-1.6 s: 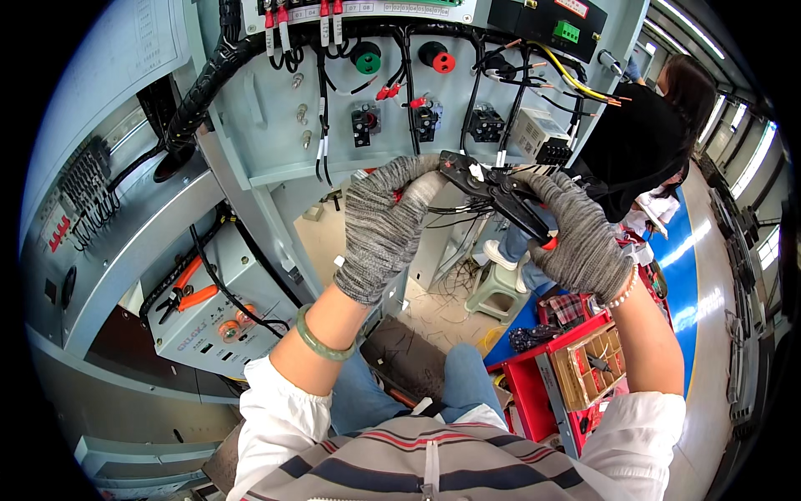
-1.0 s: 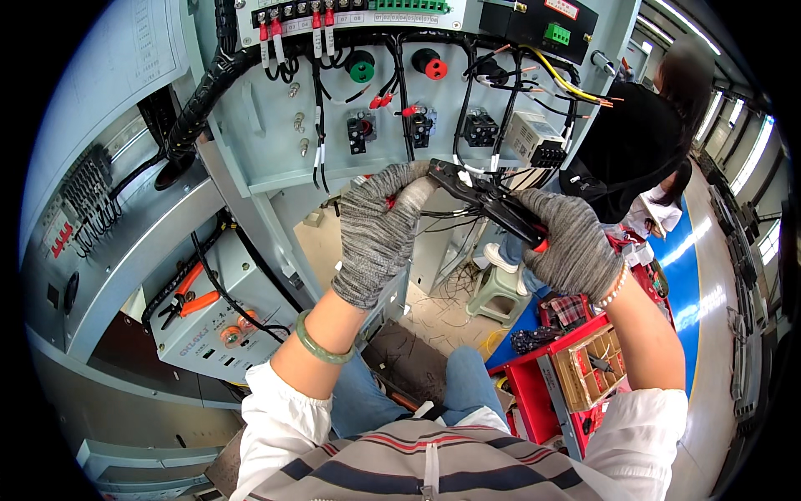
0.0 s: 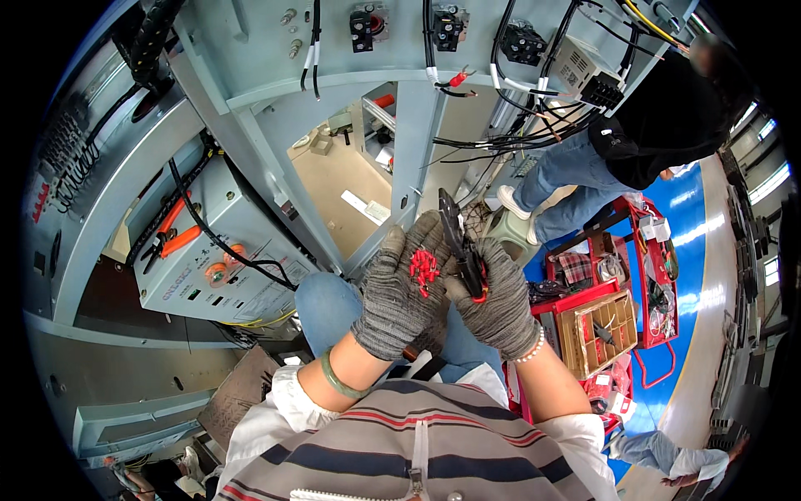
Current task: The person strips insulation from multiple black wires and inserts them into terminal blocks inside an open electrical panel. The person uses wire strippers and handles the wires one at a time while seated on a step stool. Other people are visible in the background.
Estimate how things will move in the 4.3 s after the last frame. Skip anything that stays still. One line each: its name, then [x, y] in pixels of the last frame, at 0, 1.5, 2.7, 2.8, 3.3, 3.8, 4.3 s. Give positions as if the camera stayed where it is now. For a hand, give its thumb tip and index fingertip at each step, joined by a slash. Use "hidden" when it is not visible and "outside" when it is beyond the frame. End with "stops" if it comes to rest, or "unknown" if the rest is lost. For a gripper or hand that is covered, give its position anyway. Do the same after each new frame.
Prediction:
black crimping pliers with red handles: [462, 248] [485, 220] [610, 20] [603, 18] outside [600, 87] [561, 119]
handful of red crimp terminals: [423, 269] hidden [420, 109] [424, 109] [427, 102] [416, 102] [413, 103]
red fork terminal: hidden hidden [505, 66] [503, 69] [495, 74] [485, 76] [483, 78]
black wire with white sleeve: [433, 75] [433, 75] [434, 48] [434, 50] [434, 44] stops
black wire with white sleeve: [442, 85] [442, 85] [482, 79] [483, 83] [482, 83] [475, 84] [475, 84]
left hand: [388, 229]/[438, 213] [448, 237]/[456, 243] [481, 97]/[475, 78] [482, 98]/[473, 79] [484, 98]/[475, 80] [468, 94]/[470, 72] [471, 96]/[471, 69]
right hand: [448, 282]/[461, 253] [473, 245]/[481, 220] [518, 65]/[535, 44] [515, 63]/[532, 40] [504, 66]/[521, 38] [608, 152]/[616, 75] [604, 183]/[598, 97]

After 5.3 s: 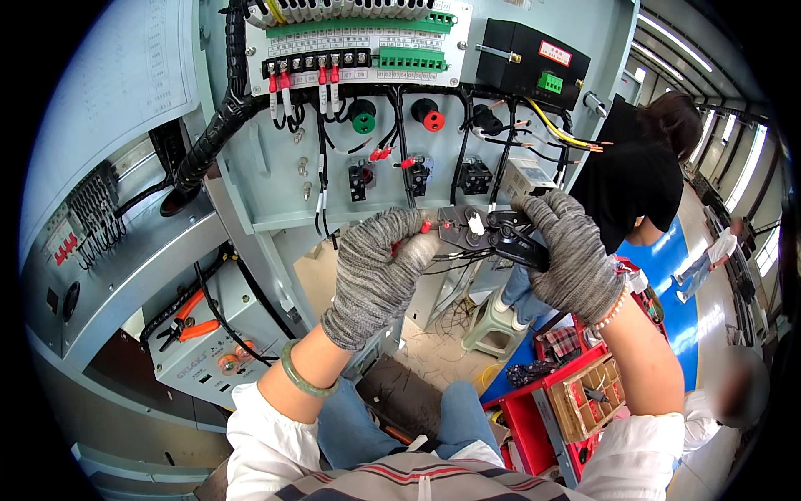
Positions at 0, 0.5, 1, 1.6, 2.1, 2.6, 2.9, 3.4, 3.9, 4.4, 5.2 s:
black crimping pliers with red handles: [503, 234] [496, 244] [497, 232] [499, 233] [611, 258] [520, 310] [512, 336] [487, 350] [459, 351] [450, 342] [445, 340]
handful of red crimp terminals: [396, 248] [392, 247] [388, 242] [386, 250] [351, 303] [392, 338] [409, 352] [429, 368] [433, 364] [436, 366] [435, 384]
black wire with white sleeve: [411, 198] [409, 201] [408, 197] [408, 203] [409, 221] stops
black wire with white sleeve: [434, 227] [430, 228] [414, 202] [412, 207] [411, 219] stops
left hand: [434, 241]/[431, 224] [432, 242]/[429, 225] [429, 235]/[426, 216] [425, 239]/[422, 219] [408, 289]/[405, 258] [468, 359]/[465, 346] [473, 385]/[477, 372] [414, 340]/[441, 330] [418, 342]/[442, 330] [426, 343]/[450, 332] [442, 357]/[450, 350]
right hand: [533, 263]/[522, 204] [533, 284]/[520, 243] [534, 268]/[523, 207] [541, 264]/[533, 199] [562, 311]/[567, 251] [512, 405]/[495, 332] [481, 400]/[477, 372] [452, 388]/[455, 366] [448, 376]/[454, 361] [446, 371]/[462, 344] [454, 379]/[477, 344]

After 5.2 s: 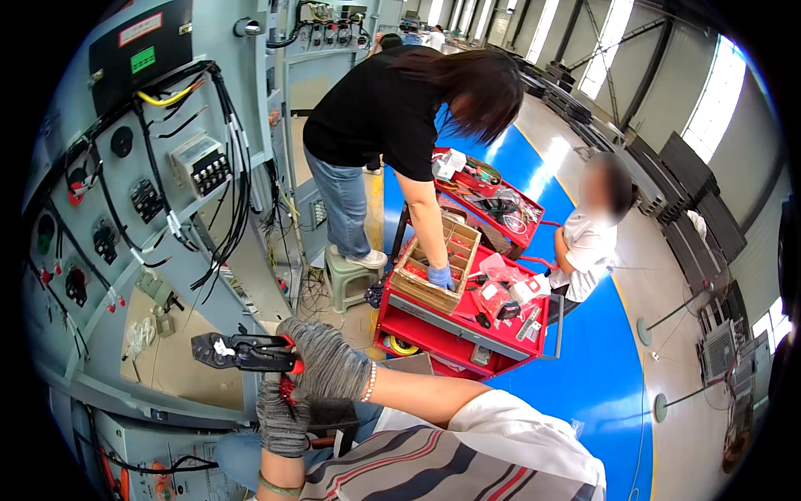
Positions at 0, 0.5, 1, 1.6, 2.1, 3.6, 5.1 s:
black crimping pliers with red handles: [254, 353] [295, 321] [285, 294] [313, 165] [219, 108] [172, 123] [231, 205]
handful of red crimp terminals: [288, 392] hidden hidden hidden hidden [156, 276] [142, 290]
red fork terminal: hidden hidden hidden [255, 266] [166, 200] [161, 227] [166, 229]
black wire with white sleeve: [138, 257] [138, 257] [138, 257] [139, 253] [145, 234] [155, 236] [125, 241]
left hand: [271, 366]/[278, 352] [284, 363]/[300, 363] [290, 356]/[296, 350] [179, 264]/[167, 246] [164, 237]/[158, 218] [167, 238]/[165, 223] [159, 254]/[151, 231]
right hand: [291, 380]/[284, 335] [300, 349]/[297, 326] [292, 350]/[286, 324] [267, 232]/[266, 217] [177, 190]/[179, 161] [165, 221]/[156, 180] [274, 216]/[233, 167]

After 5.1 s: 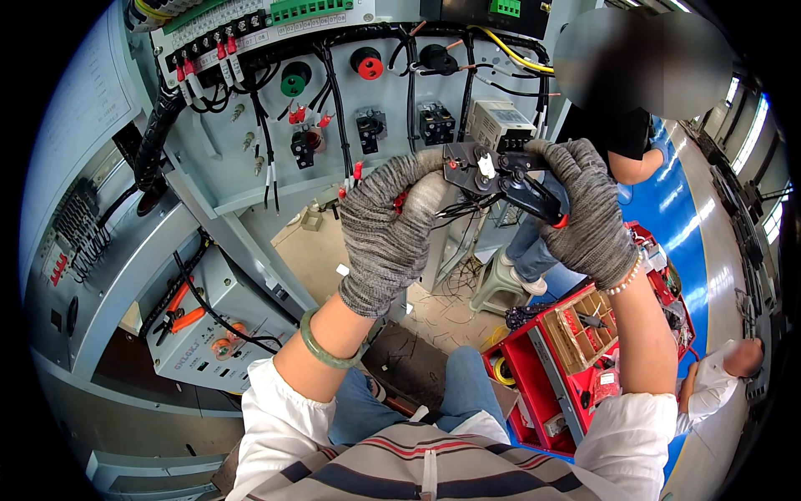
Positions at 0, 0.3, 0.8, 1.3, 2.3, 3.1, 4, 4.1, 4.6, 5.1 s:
black crimping pliers with red handles: [511, 182] [508, 184] [508, 190] [503, 192] [500, 297] [474, 304] [490, 295] [486, 299] [493, 286] [555, 220]
handful of red crimp terminals: [400, 200] [398, 202] [399, 204] [397, 204] [418, 321] [444, 327] [446, 338] [449, 344] hidden hidden
red fork terminal: [453, 164] [451, 163] [451, 163] [446, 166] [452, 188] stops
red fork terminal: hidden hidden hidden hidden hidden hidden [470, 314] [470, 311] [482, 289] [496, 262]
black wire with white sleeve: [413, 148] [410, 147] [411, 148] [410, 151] [411, 168] stops
left hand: [445, 183]/[444, 157] [442, 183]/[439, 160] [439, 182]/[436, 162] [436, 182]/[436, 164] [419, 289]/[440, 288] [421, 297]/[451, 285] [447, 304]/[458, 298] [458, 310]/[467, 305] [455, 308]/[465, 291] [442, 245]/[427, 213]
right hand: [542, 216]/[532, 152] [538, 219]/[524, 171] [536, 242]/[530, 165] [535, 235]/[522, 171] [486, 320]/[484, 295] [460, 330]/[475, 310] [473, 320]/[486, 294] [474, 316]/[487, 287] [474, 314]/[478, 289] [504, 264]/[512, 240]

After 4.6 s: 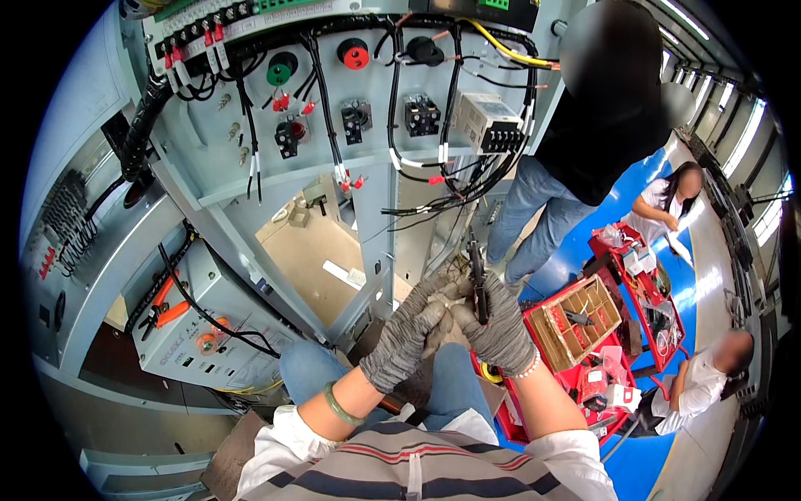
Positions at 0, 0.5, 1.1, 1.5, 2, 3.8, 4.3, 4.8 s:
black crimping pliers with red handles: [478, 281] [541, 213] [542, 113] [539, 109] [517, 94] [493, 176] [492, 180] [475, 193]
red fork terminal: [437, 180] [437, 180] [425, 159] [427, 157] [429, 154] [423, 152] [428, 157] [425, 161]
red fork terminal: [468, 284] [484, 255] [462, 150] [455, 147] [447, 148] [441, 152] [443, 157] [433, 158]
black wire with white sleeve: [396, 159] [396, 159] [395, 141] stops
black wire with white sleeve: [412, 163] [412, 163] [434, 156] [438, 154] [436, 157] [430, 160] [433, 165] hidden
left hand: [440, 302]/[450, 286] [427, 237]/[411, 205] [431, 172]/[428, 158] [429, 169]/[423, 157] [435, 167]/[425, 155] [427, 174]/[423, 148] [428, 178]/[424, 153] [433, 172]/[426, 154]
right hand: [459, 309]/[464, 284] [489, 257]/[498, 233] [474, 151]/[480, 137] [468, 146]/[473, 131] [456, 150]/[466, 117] [519, 220]/[515, 150] [520, 204]/[513, 155] [496, 235]/[495, 209]

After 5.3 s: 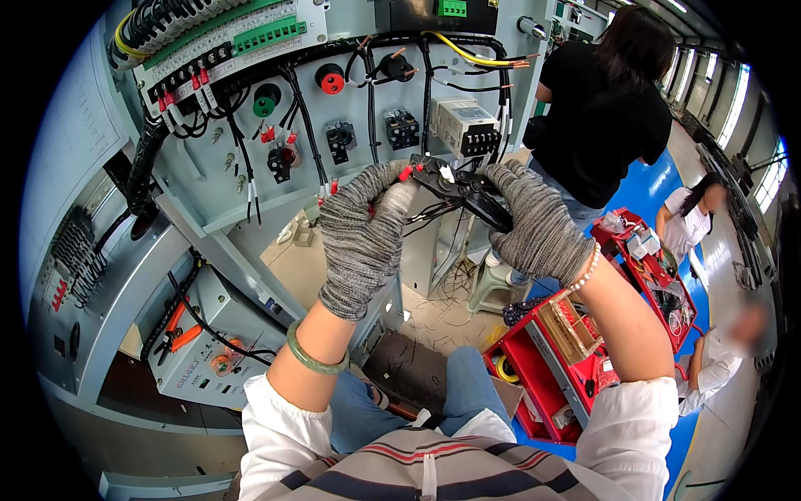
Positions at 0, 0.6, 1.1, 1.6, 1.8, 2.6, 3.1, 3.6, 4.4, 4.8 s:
black crimping pliers with red handles: [468, 190] [431, 190] [518, 239] [452, 283] [481, 311] [478, 294] [479, 285] [480, 303] [540, 56] [553, 68]
handful of red crimp terminals: [372, 209] hidden hidden hidden hidden [427, 325] [430, 340] hidden hidden hidden
red fork terminal: [405, 173] [385, 171] [418, 188] stops
red fork terminal: hidden hidden hidden hidden hidden hidden [453, 326] [453, 268] [442, 97] [457, 96]
black wire with white sleeve: [376, 155] [377, 165] [378, 173] [378, 173] [378, 173] [378, 173] [378, 173] [378, 173] hidden hidden
short black wire with stripped end: [357, 53] [357, 53] [357, 53] [357, 53] [357, 53] [357, 53] [357, 53] [357, 53] [410, 95] [438, 97]
left hand: [409, 186]/[408, 169] [367, 174]/[365, 157] [380, 267]/[380, 240] [435, 339]/[437, 326] [464, 356]/[464, 339] [396, 297]/[427, 280] [422, 305]/[441, 301] [451, 319]/[459, 323] [400, 116]/[400, 86] [416, 125]/[418, 106]
right hand: [496, 230]/[489, 175] [469, 236]/[467, 193] [506, 287]/[498, 245] [480, 376]/[470, 299] [461, 384]/[451, 331] [447, 349]/[454, 329] [461, 330]/[467, 307] [462, 322]/[471, 293] [454, 100]/[462, 78] [468, 97]/[480, 77]

